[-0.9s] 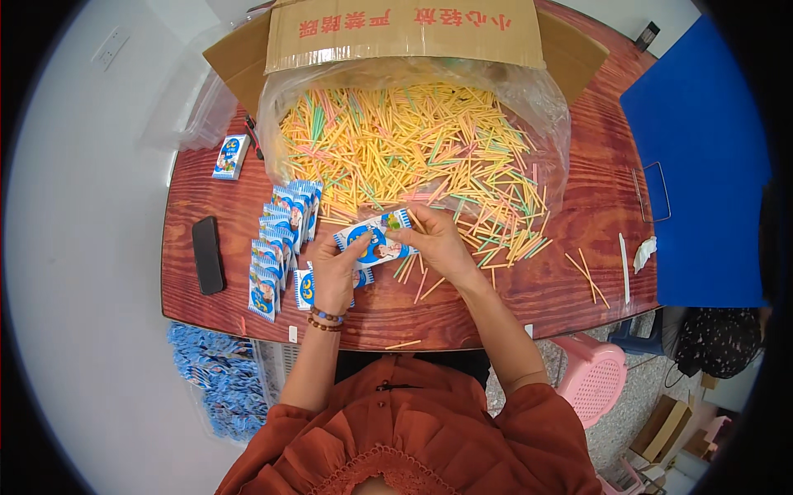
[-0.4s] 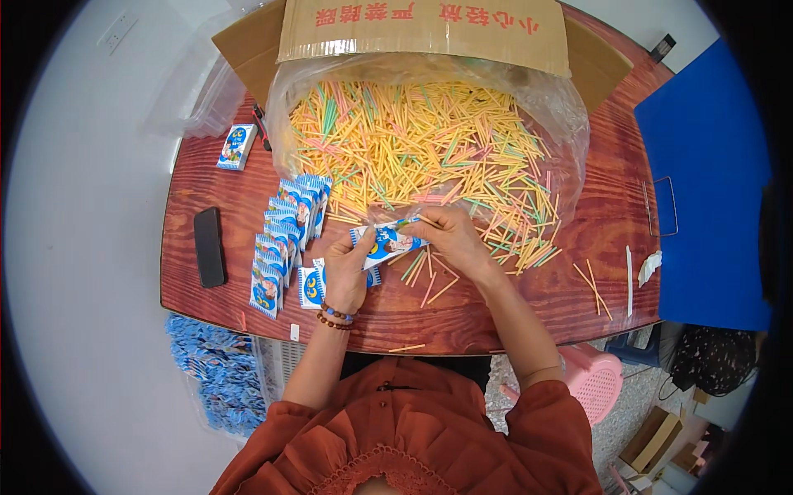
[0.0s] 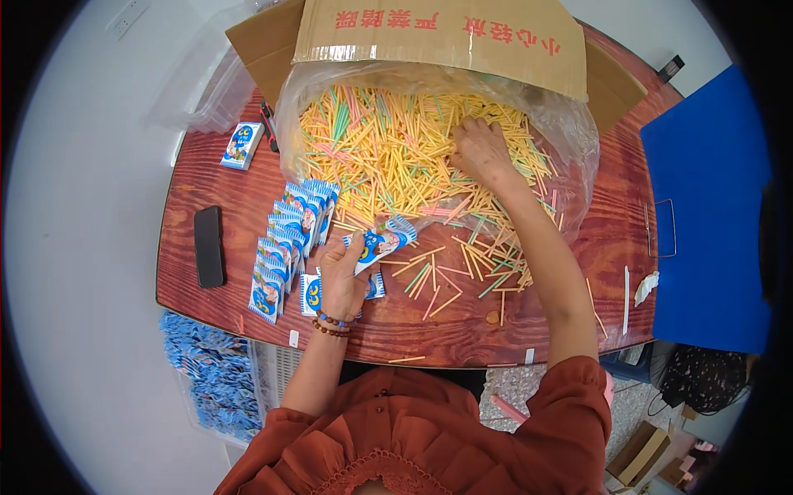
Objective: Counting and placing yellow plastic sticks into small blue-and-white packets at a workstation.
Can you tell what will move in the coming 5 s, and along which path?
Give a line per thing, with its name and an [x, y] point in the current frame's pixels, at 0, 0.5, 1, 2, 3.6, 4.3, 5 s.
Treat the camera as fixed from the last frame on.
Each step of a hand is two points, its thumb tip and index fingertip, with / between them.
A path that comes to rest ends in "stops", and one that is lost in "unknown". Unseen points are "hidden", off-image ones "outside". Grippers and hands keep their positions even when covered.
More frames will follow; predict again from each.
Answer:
blue-and-white packet: [379, 244] [374, 243] [378, 245] [402, 248] [370, 208] [293, 227] [258, 294]
bunch of yellow plastic sticks: hidden hidden [493, 133] [473, 213] hidden hidden hidden
left hand: [358, 234]/[363, 244] [352, 236]/[362, 243] [356, 238]/[367, 243] [373, 237]/[391, 238] [345, 210]/[362, 188] [267, 245]/[282, 216] [244, 301]/[231, 282]
right hand: [455, 147]/[460, 133] [470, 143]/[470, 129] [473, 142]/[467, 135] [469, 209]/[458, 199] [397, 206]/[394, 176] [312, 223]/[304, 215] [275, 287]/[281, 296]

